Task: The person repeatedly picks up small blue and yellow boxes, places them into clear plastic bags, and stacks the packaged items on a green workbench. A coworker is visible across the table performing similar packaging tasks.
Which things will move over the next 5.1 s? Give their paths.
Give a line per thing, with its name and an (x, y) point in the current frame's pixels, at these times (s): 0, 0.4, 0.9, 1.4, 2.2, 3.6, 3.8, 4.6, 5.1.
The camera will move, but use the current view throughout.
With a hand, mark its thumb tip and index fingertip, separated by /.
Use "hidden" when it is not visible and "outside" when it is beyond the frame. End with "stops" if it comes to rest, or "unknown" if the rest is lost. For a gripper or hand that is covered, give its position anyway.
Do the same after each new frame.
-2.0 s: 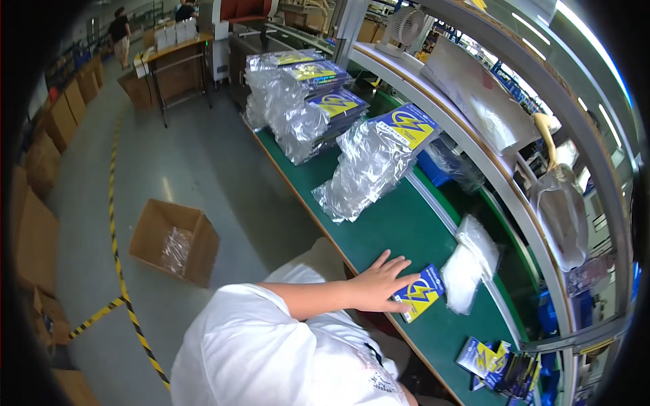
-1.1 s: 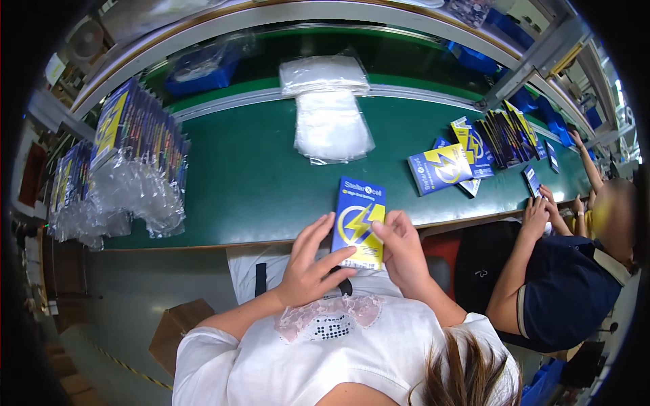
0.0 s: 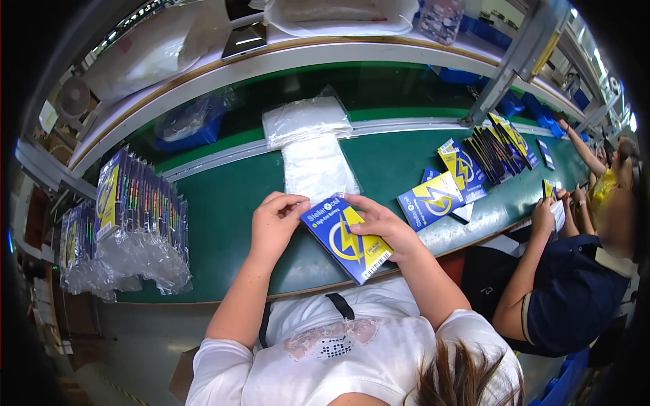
blue and yellow battery box: (347, 239) (351, 223) (320, 219) (359, 245) (214, 220) stops
blue and yellow battery box: (431, 200) (431, 200) (431, 200) (431, 200) (427, 203) (357, 239) (355, 256) (337, 238) (336, 236)
clear plastic bag: (319, 171) (308, 173) (291, 196) (359, 243) (216, 234) stops
left hand: (308, 210)/(309, 203) (324, 215)/(325, 206) (314, 219)/(317, 198) (325, 241)/(354, 245) (283, 218)/(288, 196) (310, 208)/(312, 202) (314, 210)/(316, 204) (308, 214)/(312, 207) (324, 226)/(329, 214)
right hand: (355, 227)/(342, 200) (365, 217)/(364, 212) (344, 266)/(354, 202) (340, 300)/(328, 294) (416, 203)/(442, 171) (355, 226)/(347, 201) (355, 240)/(341, 214) (343, 225)/(347, 209) (344, 234)/(342, 236)

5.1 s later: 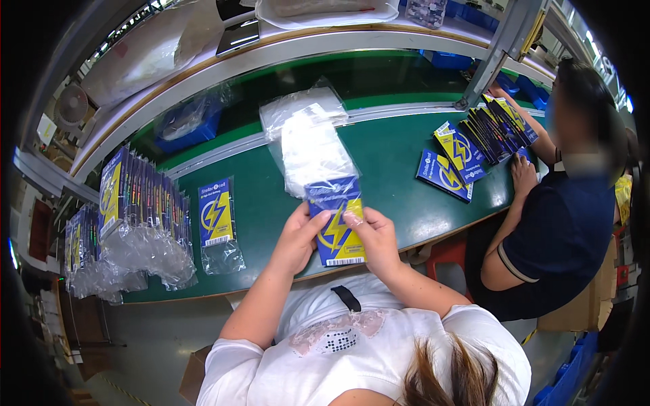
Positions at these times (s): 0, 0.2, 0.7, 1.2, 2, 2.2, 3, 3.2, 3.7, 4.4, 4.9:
blue and yellow battery box: (337, 221) (313, 219) (351, 249) (214, 210) (197, 220) stops
clear plastic bag: (317, 167) (291, 198) (350, 260) (217, 225) (198, 235) stops
tall stack of bagged boxes: (142, 215) (142, 215) (142, 215) (142, 215) (142, 215) (144, 211) (146, 221) (145, 222) (140, 219) (141, 225) (139, 233)
left hand: (324, 211)/(329, 200) (296, 214)/(305, 202) (341, 229)/(374, 233) (230, 217)/(206, 199) (116, 262)/(104, 257) (96, 235)/(96, 222) (119, 278)/(126, 258) (116, 263)/(124, 249) (117, 256)/(119, 248) (143, 255)/(148, 241) (129, 274)/(138, 258)
right hand: (345, 218)/(343, 221) (333, 258)/(340, 209) (348, 288)/(336, 285) (341, 260)/(336, 256) (149, 128)/(154, 128) (129, 121)/(126, 140) (151, 146)/(146, 177) (154, 149)/(146, 180) (149, 151)/(154, 183) (149, 177)/(150, 200) (161, 155)/(166, 178)

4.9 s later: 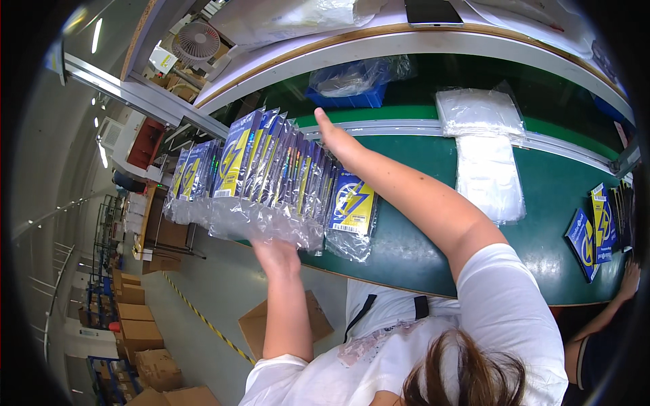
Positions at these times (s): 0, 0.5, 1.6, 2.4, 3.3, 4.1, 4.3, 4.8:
left hand: (247, 221)/(261, 205) (221, 169)/(236, 142) (213, 167)/(238, 156) (217, 171)/(224, 152) (213, 214)/(233, 187) (211, 224)/(225, 198) (196, 210)/(217, 172) (213, 187)/(229, 166)
right hand: (315, 109)/(314, 132) (267, 135)/(296, 102) (329, 73)/(318, 92) (270, 90)/(265, 93) (301, 91)/(286, 120) (314, 94)/(305, 108) (260, 124)/(286, 85) (265, 101)/(275, 102)

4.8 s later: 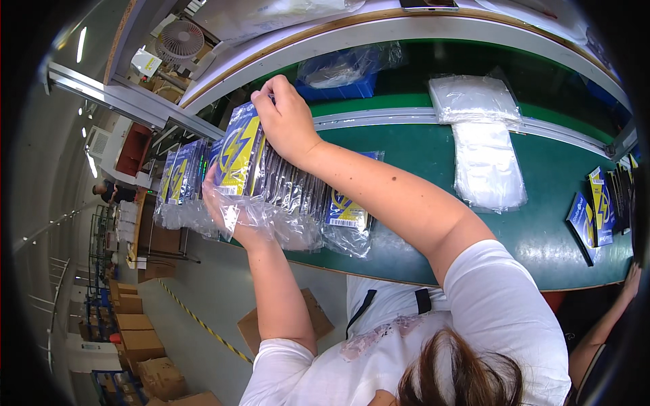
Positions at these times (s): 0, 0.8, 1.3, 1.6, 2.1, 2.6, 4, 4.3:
left hand: (203, 187)/(218, 164) (261, 212)/(268, 204) (265, 210)/(269, 202) (249, 221)/(251, 207) (227, 170)/(250, 155) (230, 158)/(254, 143) (222, 304)/(206, 265) (430, 244)/(433, 222)
right hand: (253, 94)/(264, 95) (292, 112)/(282, 133) (305, 106)/(296, 140) (333, 100)/(329, 119) (320, 165)/(341, 141) (289, 146)/(319, 141) outside (598, 293)/(600, 280)

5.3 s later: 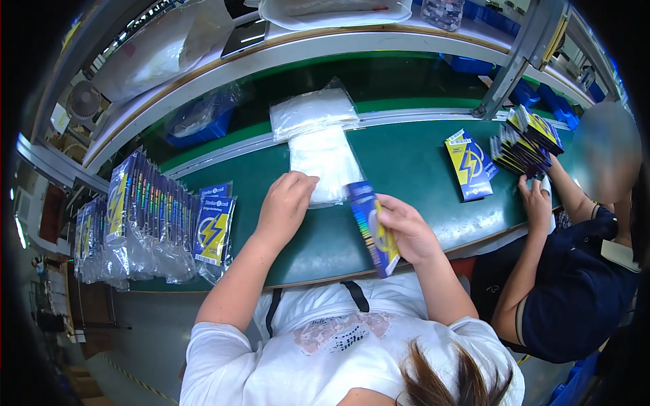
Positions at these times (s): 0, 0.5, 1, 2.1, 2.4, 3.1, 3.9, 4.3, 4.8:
blue and yellow battery box: (212, 231) (212, 231) (212, 231) (212, 231) (212, 231) (212, 231) (223, 212) hidden hidden
blue and yellow battery box: (373, 229) (351, 236) (343, 227) (325, 211) (387, 209) (204, 223) (207, 216) (204, 216) (204, 224)
blue and yellow battery box: (469, 167) (469, 167) (469, 167) (469, 167) (469, 167) (469, 167) (469, 167) (469, 167) (421, 186)
blue and yellow battery box: (489, 165) (489, 165) (489, 165) (489, 165) (489, 165) (489, 165) (489, 165) (489, 165) (454, 189)
clear plastic bag: (324, 166) (325, 164) (326, 162) (292, 182) (385, 225) (206, 235) (209, 228) (205, 228) (206, 237)
left hand: (310, 194)/(316, 180) (310, 193)/(314, 184) (301, 184)/(302, 182) (315, 209)/(322, 195) (349, 242)/(369, 241) (230, 245)/(218, 220) (236, 246)/(226, 227) (227, 236)/(218, 222) (299, 220)/(297, 202)
right hand: (384, 212)/(367, 199) (357, 218)/(335, 202) (347, 216)/(332, 197) (343, 247)/(351, 205) (394, 233)/(399, 205) (262, 250)/(263, 219) (213, 183)/(217, 170) (307, 180)/(305, 150) (400, 190)/(413, 149)

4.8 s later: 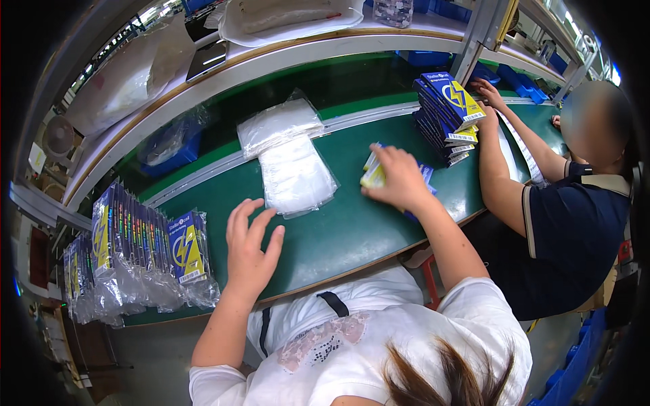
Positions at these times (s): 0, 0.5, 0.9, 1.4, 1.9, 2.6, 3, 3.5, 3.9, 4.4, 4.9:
blue and yellow battery box: (391, 181) (400, 202) (406, 196) (391, 158) (325, 252) (321, 227) (323, 230) (314, 245) (306, 175) (264, 229) (177, 244)
blue and yellow battery box: (422, 178) (423, 188) (383, 197) (362, 180) stops
clear plastic bag: hidden hidden hidden (295, 177) (295, 177) (291, 177) (291, 178) (291, 197) (320, 190) (271, 236) (185, 253)
left hand: (278, 231)/(273, 214) (302, 247)/(301, 230) (289, 231)/(289, 216) (291, 208)/(295, 197) (288, 213)/(286, 208) (279, 213)/(275, 207) (295, 214)/(290, 204) (309, 230)/(301, 217) (319, 243)/(330, 229) (262, 258)/(256, 226) (202, 254)/(190, 236)
right hand: (371, 188)/(378, 146) (394, 232)/(367, 188) (411, 203)/(430, 227) (405, 163)/(411, 160) (334, 236)/(309, 219) (331, 215)/(329, 203) (335, 216)/(332, 201) (330, 237)/(336, 235) (351, 224)/(351, 187) (301, 310)/(271, 286) (336, 239)/(324, 221)

